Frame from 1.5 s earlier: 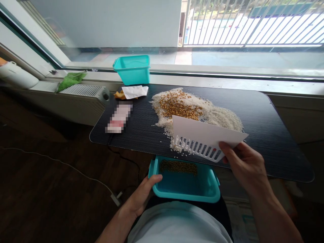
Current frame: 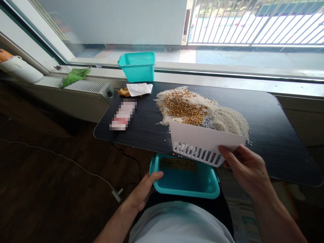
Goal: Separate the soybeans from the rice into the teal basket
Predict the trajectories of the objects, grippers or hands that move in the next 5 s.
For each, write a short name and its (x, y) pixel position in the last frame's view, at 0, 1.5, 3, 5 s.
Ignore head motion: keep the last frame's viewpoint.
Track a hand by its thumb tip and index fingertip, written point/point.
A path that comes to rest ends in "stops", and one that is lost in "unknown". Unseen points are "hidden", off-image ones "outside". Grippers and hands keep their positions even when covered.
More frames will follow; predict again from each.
white slotted plastic divider: (202, 142) (233, 138) (211, 120) (207, 135)
teal basket with soybeans: (184, 175) (194, 178) (189, 175) (191, 176)
left hand: (162, 170)/(168, 171) (174, 167)/(172, 163) (171, 163)/(172, 162) (172, 167)/(173, 168)
right hand: (217, 146)/(217, 148) (248, 148)/(241, 148) (226, 125)/(222, 129) (223, 140)/(219, 142)

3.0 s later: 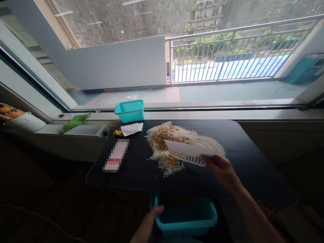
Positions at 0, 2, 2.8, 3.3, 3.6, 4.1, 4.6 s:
white slotted plastic divider: (190, 152) (190, 166) (203, 172) (202, 174) (204, 178) (188, 172) (188, 183)
teal basket with soybeans: (183, 213) (185, 214) (183, 213) (183, 212) (182, 212) (178, 210) (175, 209)
left hand: (162, 202)/(166, 199) (164, 206)/(167, 207) (162, 208)/(166, 209) (162, 207)/(165, 209) (161, 206)/(165, 207) (157, 206)/(161, 207) (156, 203)/(159, 207)
right hand: (200, 155)/(201, 158) (201, 170)/(201, 171) (217, 177)/(217, 177) (215, 177)/(214, 176) (219, 182)/(217, 179) (200, 176)/(199, 174) (202, 185)/(201, 182)

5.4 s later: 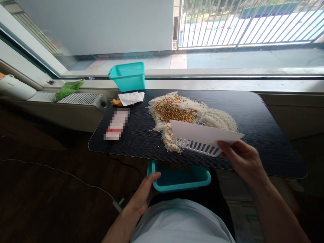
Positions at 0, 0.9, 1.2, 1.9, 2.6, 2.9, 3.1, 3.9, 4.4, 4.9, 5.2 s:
white slotted plastic divider: (202, 137) (197, 138) (207, 142) (205, 142) (205, 142) (209, 143) (205, 149) (203, 138) (198, 139) (196, 140) (195, 141)
right hand: (215, 142)/(217, 145) (210, 142)/(212, 143) (220, 146)/(220, 146) (221, 145)/(220, 146) (219, 146)/(219, 148) (223, 146)/(222, 145) (220, 151)/(219, 149) (216, 143)/(218, 145) (211, 143)/(211, 146) (209, 145)/(210, 147) (209, 145)/(210, 147)

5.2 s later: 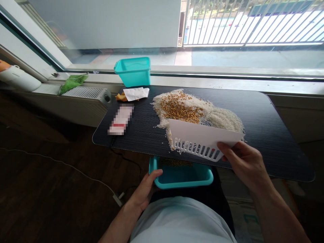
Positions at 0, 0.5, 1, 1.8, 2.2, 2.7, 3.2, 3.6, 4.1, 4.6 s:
white slotted plastic divider: (201, 139) (200, 142) (196, 129) (194, 131) (191, 134) (189, 136) (186, 139) (192, 144) (231, 135) (210, 135)
teal basket with soybeans: (181, 171) (180, 171) (178, 171) (177, 170) (176, 169) (175, 169) (173, 169) (173, 169) (180, 172) (182, 172)
left hand: (163, 168)/(165, 167) (162, 168)/(164, 166) (160, 168)/(161, 167) (158, 167)/(160, 166) (158, 167)/(160, 165) (157, 167)/(160, 165) (155, 166)/(158, 165) (155, 166)/(158, 167) (162, 167)/(163, 168) (163, 167)/(165, 169)
right hand: (216, 143)/(216, 146) (214, 146)/(215, 146) (209, 132)/(211, 135) (207, 135)/(211, 140) (205, 136)/(208, 141) (203, 139)/(204, 142) (201, 142)/(200, 143) (202, 151)/(203, 153) (239, 144)/(241, 147) (221, 142)/(222, 144)

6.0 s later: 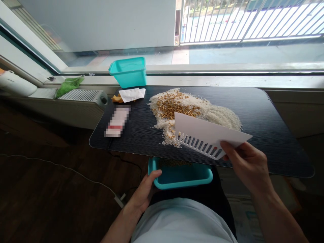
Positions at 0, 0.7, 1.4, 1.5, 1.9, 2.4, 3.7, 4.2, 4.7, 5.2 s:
white slotted plastic divider: (208, 135) (202, 130) (200, 130) (200, 130) (195, 130) (198, 131) (185, 142) (152, 137) (157, 136) (217, 133)
teal basket with soybeans: (180, 172) (179, 172) (178, 171) (177, 171) (173, 170) (171, 169) (161, 167) (145, 167) (136, 168) (174, 176)
left hand: (161, 169)/(163, 169) (160, 169)/(162, 169) (159, 169)/(161, 168) (158, 168)/(161, 168) (154, 168)/(157, 167) (153, 167)/(156, 165) (143, 165)/(146, 167) (124, 167)/(130, 167) (115, 171)/(120, 173) (152, 173)/(156, 176)
right hand: (218, 142)/(220, 142) (213, 136)/(215, 138) (211, 135)/(214, 139) (213, 134)/(214, 138) (208, 133)/(211, 138) (209, 135)/(212, 138) (196, 146)/(199, 146) (160, 142)/(164, 142) (165, 142)/(168, 141) (229, 142)/(232, 147)

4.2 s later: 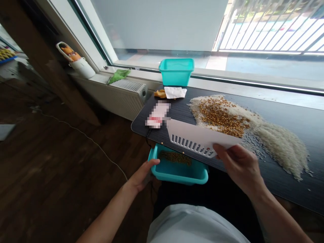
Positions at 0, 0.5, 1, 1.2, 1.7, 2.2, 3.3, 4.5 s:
white slotted plastic divider: (198, 138) (202, 139) (281, 155) (274, 159) (263, 157) (260, 155) (280, 158) (265, 150)
teal basket with soybeans: (178, 165) (170, 163) (210, 185) (218, 188) (216, 186) (215, 185) (213, 184) (215, 186)
left hand: (161, 159)/(162, 161) (152, 159)/(152, 163) (188, 174)/(187, 177) (196, 175)/(194, 179) (195, 173)/(193, 179) (195, 173)/(192, 177) (192, 172)/(192, 175) (194, 174)/(195, 175)
right hand: (211, 146)/(210, 147) (214, 147)/(212, 147) (302, 171)/(302, 178) (296, 172)/(291, 173) (285, 167)/(280, 169) (286, 167)/(281, 169) (299, 171)/(296, 173) (284, 161)/(282, 165)

